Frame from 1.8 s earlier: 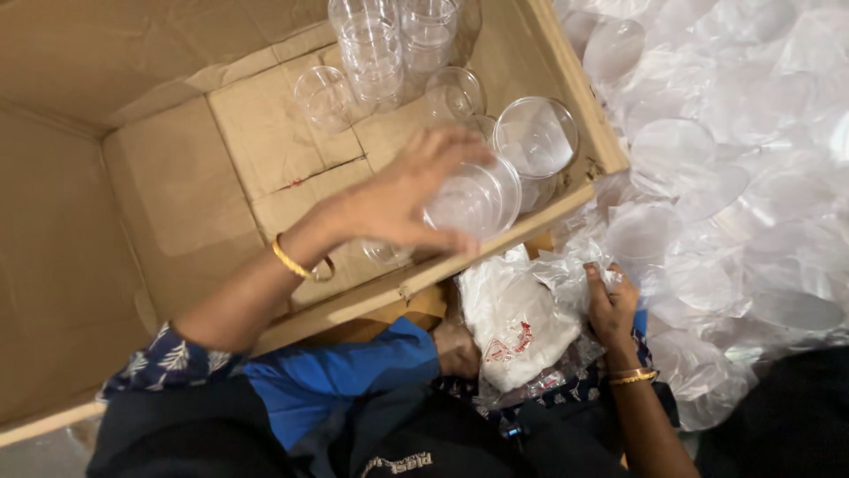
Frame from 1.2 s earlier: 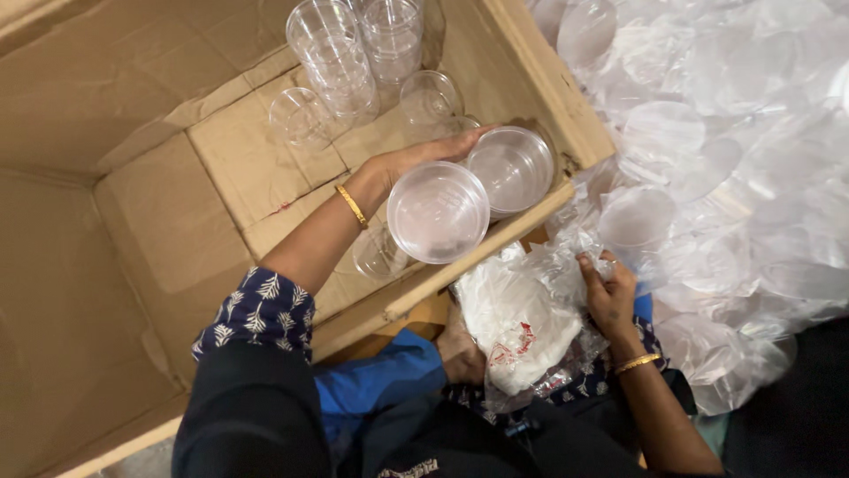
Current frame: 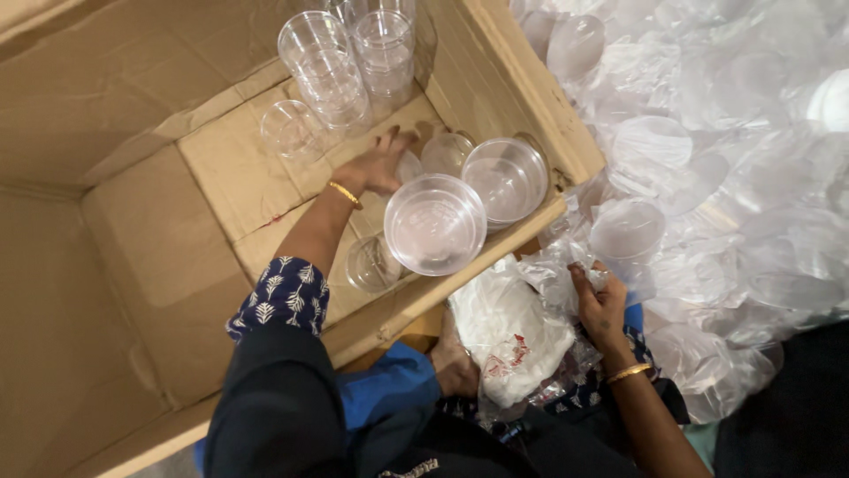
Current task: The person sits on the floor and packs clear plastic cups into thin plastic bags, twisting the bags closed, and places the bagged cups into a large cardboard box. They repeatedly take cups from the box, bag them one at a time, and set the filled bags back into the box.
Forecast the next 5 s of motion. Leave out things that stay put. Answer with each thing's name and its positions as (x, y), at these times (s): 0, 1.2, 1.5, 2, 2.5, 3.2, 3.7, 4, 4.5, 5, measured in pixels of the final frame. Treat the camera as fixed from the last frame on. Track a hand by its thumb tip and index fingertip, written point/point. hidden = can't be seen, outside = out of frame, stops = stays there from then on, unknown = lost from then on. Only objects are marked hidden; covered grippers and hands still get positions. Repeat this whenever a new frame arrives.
thin clear plastic bag: hidden hidden hidden (558, 405) (421, 384) (469, 358) (491, 367) (504, 406) (502, 411) (461, 270)
bunch of thin clear plastic bags: (557, 270) (570, 291) (590, 307) (617, 368) (653, 315) (576, 352) (561, 377) (599, 353) (621, 351) (579, 224)
left hand: (413, 193)/(416, 134) (506, 209)/(507, 113) (544, 266)/(544, 179) (579, 415)/(568, 383) (342, 354)/(348, 360) (411, 382)/(418, 384) (452, 373)/(451, 368) (457, 388)/(456, 357) (426, 415)/(418, 363) (389, 239)/(385, 231)
right hand: (574, 268)/(572, 272) (603, 279)/(606, 272) (600, 302)/(603, 295) (589, 335)/(587, 323) (701, 304)/(700, 307) (515, 370)/(513, 355) (513, 396)/(515, 389) (541, 370)/(545, 373) (578, 376)/(588, 373) (525, 220)/(524, 227)

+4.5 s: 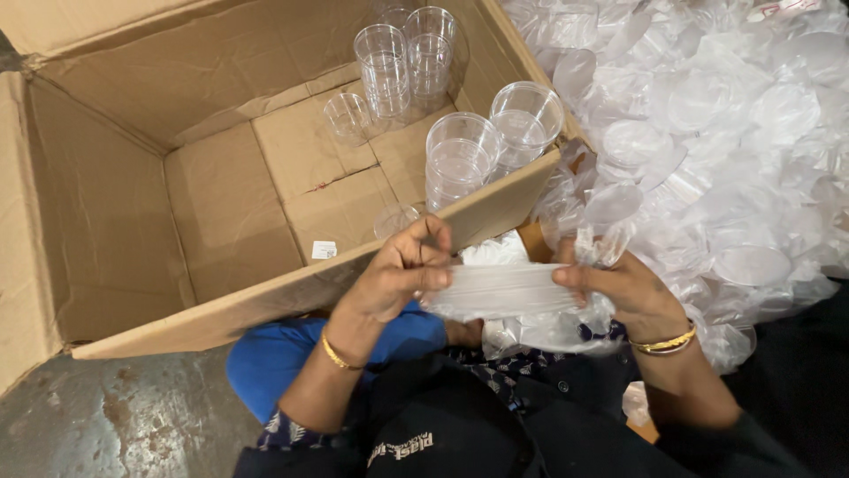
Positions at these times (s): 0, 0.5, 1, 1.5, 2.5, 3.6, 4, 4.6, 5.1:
wide clear plastic cup: (463, 149) (463, 149) (465, 152) (482, 185) hidden hidden hidden hidden hidden
small clear plastic cup: hidden hidden hidden hidden hidden (410, 101) (454, 168) stops
thin clear plastic bag: (501, 292) (476, 202) (462, 190) (482, 213) hidden hidden hidden hidden hidden
bunch of thin clear plastic bags: (597, 252) (569, 172) (539, 159) (569, 181) (781, 248) (604, 265) (607, 264) (603, 268) (600, 272)
left hand: (443, 275)/(440, 243) (425, 165)/(422, 157) (418, 135)/(415, 125) (445, 187)/(445, 160) (421, 101)/(418, 90) (413, 142)/(415, 74) (463, 203)/(466, 127) (528, 252)/(516, 266) (517, 262)/(521, 267)
right hand: (563, 274)/(572, 275) (528, 169)/(527, 176) (513, 146)/(511, 140) (538, 174)/(530, 175) (739, 242)/(783, 223) (605, 249)/(610, 236) (597, 254)/(601, 246) (561, 272)/(569, 264) (572, 261)/(569, 262)

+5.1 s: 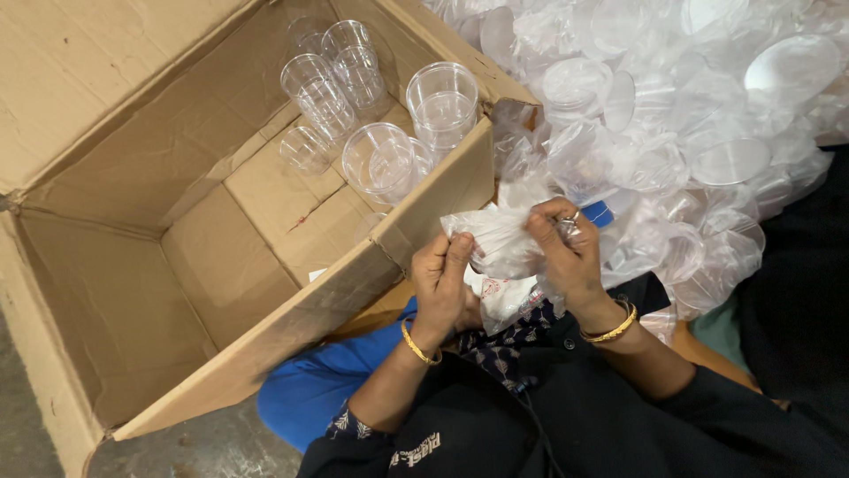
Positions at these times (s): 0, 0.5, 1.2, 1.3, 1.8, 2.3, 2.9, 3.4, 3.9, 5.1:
small clear plastic cup: (373, 226) (373, 226) (373, 226) (373, 226) (373, 226) (373, 226) (373, 226) hidden hidden (386, 240)
thin clear plastic bag: (495, 239) (493, 242) (483, 243) (484, 252) (473, 272) (460, 277) (446, 254) (441, 222) (409, 204) hidden
bunch of thin clear plastic bags: (557, 223) (551, 236) (546, 213) (559, 225) (532, 230) (518, 271) (520, 244) (510, 168) (494, 176) (710, 106)
left hand: (472, 239)/(480, 242) (492, 257)/(492, 245) (469, 255)/(476, 246) (455, 252)/(464, 249) (445, 277)/(447, 257) (426, 296)/(430, 270) (379, 241)/(382, 250) (380, 231)/(370, 226) (368, 188)/(356, 171) (375, 233)/(366, 194)
right hand: (527, 222)/(526, 223) (516, 234)/(517, 231) (508, 233)/(505, 242) (509, 234)/(504, 243) (486, 258)/(503, 268) (483, 264)/(514, 267) (473, 236)/(498, 233) (489, 188)/(499, 186) (439, 168)/(434, 164) (700, 107)/(712, 72)

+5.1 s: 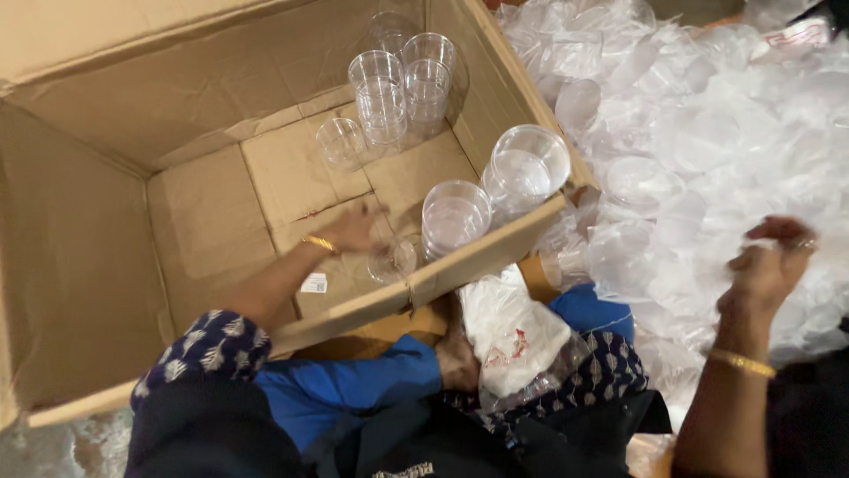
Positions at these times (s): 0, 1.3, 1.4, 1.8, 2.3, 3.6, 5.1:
bunch of thin clear plastic bags: (763, 255) (568, 275) (556, 283) (560, 299) (545, 357) (567, 397) (461, 239)
left hand: (386, 252)/(389, 208) (498, 261)/(485, 189) (523, 298)/(517, 240) (535, 325)/(516, 310) (545, 368)/(537, 344) (515, 405)/(509, 405) (435, 198)/(416, 174)
right hand: (753, 252)/(776, 225) (615, 281)/(593, 248) (605, 286)/(580, 253) (560, 328)/(577, 280) (557, 333)/(561, 330) (661, 422)/(644, 425) (501, 202)/(503, 207)

